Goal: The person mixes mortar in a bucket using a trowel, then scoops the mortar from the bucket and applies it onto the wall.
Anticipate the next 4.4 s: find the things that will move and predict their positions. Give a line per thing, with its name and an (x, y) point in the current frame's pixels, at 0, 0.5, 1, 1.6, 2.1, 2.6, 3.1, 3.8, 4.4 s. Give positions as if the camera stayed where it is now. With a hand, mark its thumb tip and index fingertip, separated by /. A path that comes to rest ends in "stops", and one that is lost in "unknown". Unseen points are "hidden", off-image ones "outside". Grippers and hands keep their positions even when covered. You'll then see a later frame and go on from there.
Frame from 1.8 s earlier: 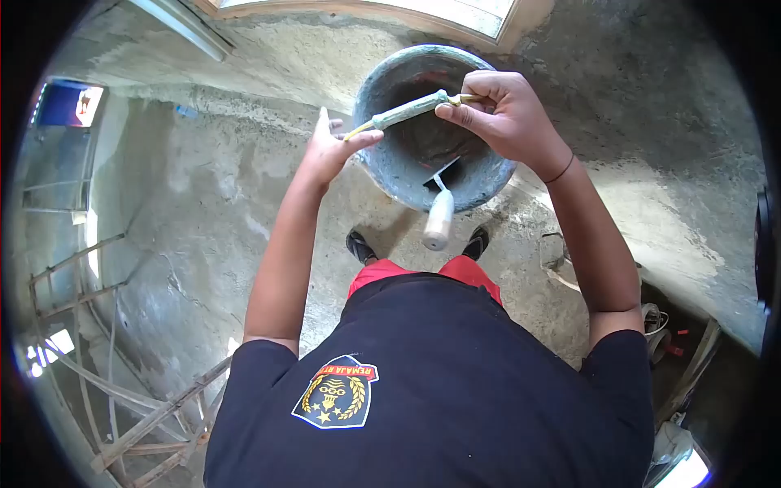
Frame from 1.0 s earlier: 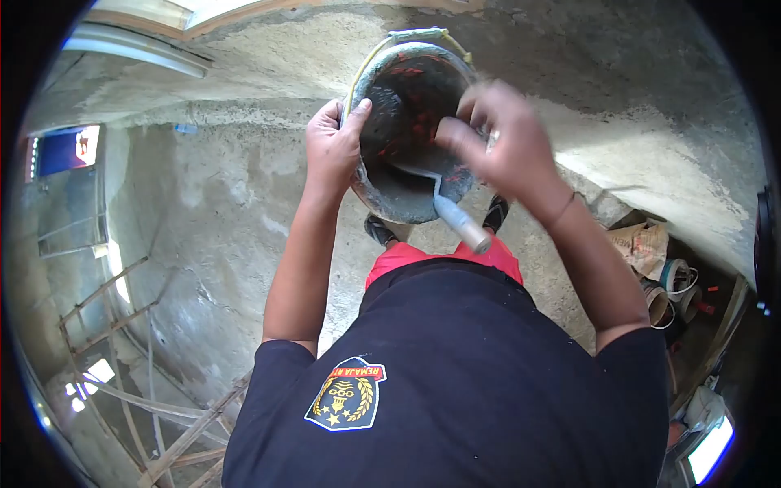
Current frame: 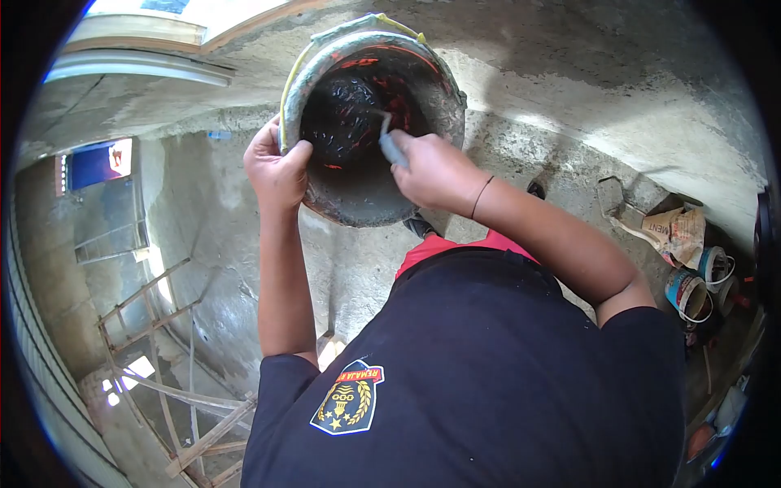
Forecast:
mortar-stained bucket with yellow handle: (372, 127) (363, 123) (363, 115) (368, 117) (374, 117) (402, 116) (397, 122) (393, 130) (383, 136)
pointed metal trowel: (382, 118) (366, 106) (380, 118) (411, 141) (413, 128) (411, 94) (412, 106) (413, 121) (404, 127)
left hand: (304, 142)/(300, 135) (295, 147)/(285, 149) (301, 136)/(289, 139) (307, 140)/(302, 143) (318, 139)/(310, 144) (344, 124)/(338, 128) (339, 131)/(332, 133) (336, 133)/(330, 138) (325, 144)/(318, 147)
right hand: (400, 168)/(396, 151) (409, 153)/(396, 126) (422, 166)/(409, 144) (458, 179)/(450, 168) (442, 166)/(434, 147) (459, 128)/(445, 118) (473, 117)/(455, 105) (470, 259)/(440, 233) (472, 217)/(448, 186)

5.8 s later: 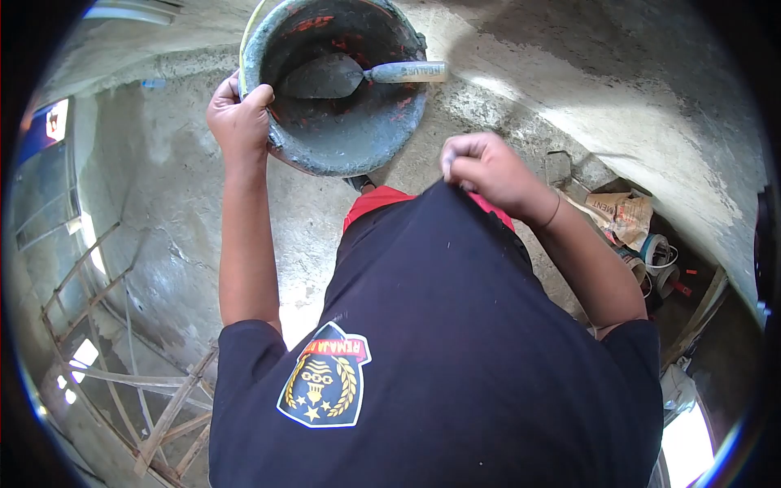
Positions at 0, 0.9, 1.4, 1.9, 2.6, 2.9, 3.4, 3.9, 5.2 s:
mortar-stained bucket with yellow handle: (334, 83) (341, 81) (373, 59) (392, 22) (412, 14) (417, 21) (436, 32) (432, 34) (434, 78)
pointed metal trowel: (362, 76) (364, 76) (403, 81) (410, 55) (427, 33) (440, 13) (445, 62) (430, 69) (510, 103)
left hand: (266, 88)/(258, 90) (271, 85)/(266, 83) (304, 67)/(302, 52) (322, 46)/(321, 42) (346, 27)/(345, 30) (349, 25)/(348, 27) (376, 16)/(372, 20) (371, 23)/(373, 2) (386, 75)/(384, 66)
right hand: (449, 170)/(446, 183) (458, 90)/(473, 68) (456, 101)/(454, 85) (460, 84)/(454, 70) (471, 73)/(461, 51) (491, 54)/(487, 33) (494, 89)/(486, 70) (474, 102)/(470, 78) (526, 143)/(532, 131)

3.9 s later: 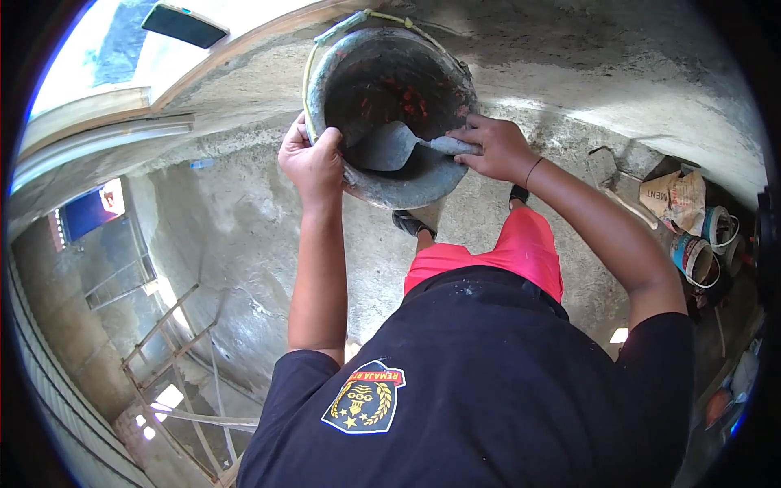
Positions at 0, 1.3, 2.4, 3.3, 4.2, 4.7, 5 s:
mortar-stained bucket with yellow handle: (389, 117) (421, 144) (429, 133) stops
pointed metal trowel: (410, 142) (512, 135) (516, 96) (518, 76) stops
left hand: (331, 131)/(325, 109) (377, 155)/(374, 146) (394, 148)/(387, 138) stops
right hand: (463, 159)/(451, 135) (537, 174)/(542, 158) (538, 136)/(542, 119) (541, 114)/(544, 100) stops

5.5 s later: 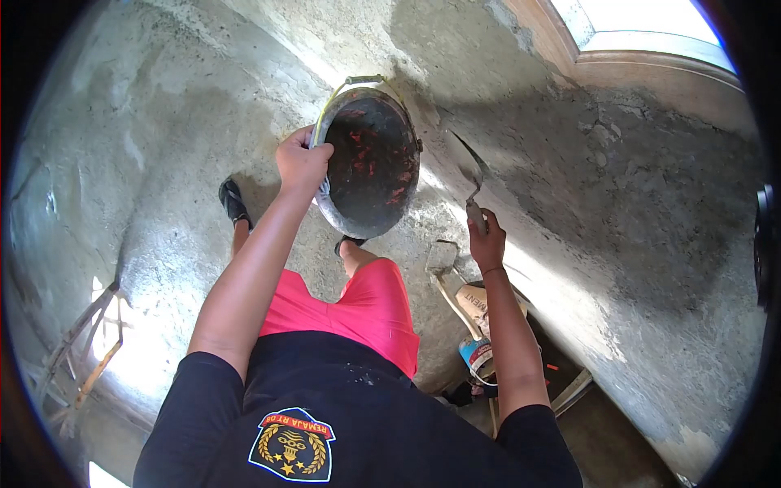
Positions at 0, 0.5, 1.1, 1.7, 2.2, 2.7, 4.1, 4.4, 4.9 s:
mortar-stained bucket with yellow handle: (366, 160) (366, 160) (366, 157) (360, 147) (360, 147) (356, 161) (361, 161) (348, 169) (354, 173)
pointed metal trowel: (476, 177) (471, 175) (474, 180) (429, 219) (449, 236) (433, 225) (424, 223) (453, 209) (475, 188)
left hand: (327, 148)/(323, 132) (326, 147)/(323, 131) (327, 143)/(325, 131) (318, 132)/(316, 121) (318, 128)/(317, 113) (325, 127)/(330, 108) (328, 135)/(327, 122) (319, 152)/(318, 134) (324, 156)/(319, 139)
right hand: (469, 221)/(479, 211) (466, 220)/(476, 209) (469, 223)/(479, 213) (452, 261)/(456, 241) (474, 278)/(480, 261) (478, 257)/(473, 236) (428, 282)/(436, 263) (446, 256)/(455, 244) (472, 232)/(482, 219)

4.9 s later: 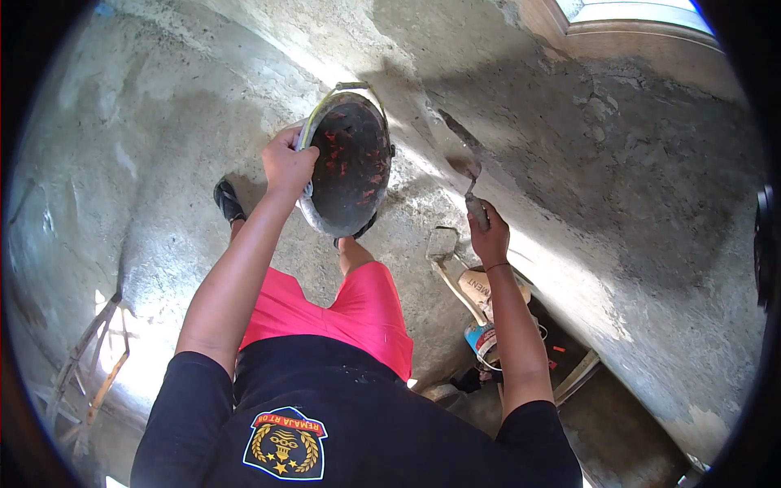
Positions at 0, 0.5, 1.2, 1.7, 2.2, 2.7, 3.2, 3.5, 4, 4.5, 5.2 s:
mortar-stained bucket with yellow handle: (344, 162) (346, 163) (347, 166) (346, 166) (345, 167) (341, 165) (340, 169) (342, 169) (342, 171) (324, 175) (327, 150)
left hand: (312, 148)/(306, 130) (314, 147)/(311, 132) (315, 153)/(312, 137) (314, 155)/(311, 137) (315, 152)/(312, 137) (312, 152)/(308, 136) (312, 156)/(309, 141) (313, 154)/(310, 139) (315, 157)/(311, 140) (328, 163)/(326, 149) (327, 138)/(316, 120)
right hand: (469, 215)/(478, 202) (471, 213)/(479, 196) (473, 203)/(482, 188) (470, 207)/(478, 190) (479, 205)/(489, 189) (471, 218)/(483, 201) (477, 208)/(490, 192) (472, 221)/(484, 203) (477, 207)/(490, 192) (472, 215)/(485, 202) (475, 227)/(476, 215)

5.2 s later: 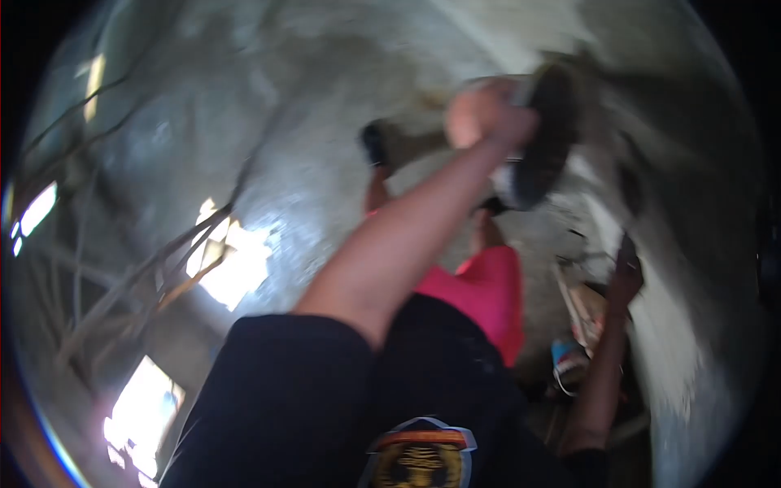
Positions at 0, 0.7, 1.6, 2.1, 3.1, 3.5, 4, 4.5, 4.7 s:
mortar-stained bucket with yellow handle: (522, 132) (520, 145) (545, 133) (544, 134) (550, 174) (563, 187) (559, 188) (531, 165) (524, 145)
pointed metal trowel: (631, 210) (640, 199) (642, 203) (644, 193) (556, 211) (570, 189) (545, 200) (517, 170) (556, 174)
left hand: (527, 120)/(514, 97) (496, 125)/(494, 106) (521, 112)/(514, 94) (524, 109)/(520, 94) (536, 109)/(538, 104) (560, 122)/(571, 110) (550, 109)/(556, 106) (496, 89)/(488, 80) (475, 73)/(470, 58)
right hand: (622, 252)/(626, 240) (626, 245)/(640, 232) (628, 251)/(640, 238) (632, 243)/(646, 229) (561, 266)/(568, 256) (592, 237)/(591, 229) (578, 250)/(576, 241) (530, 233)/(542, 204) (547, 245)/(569, 223)

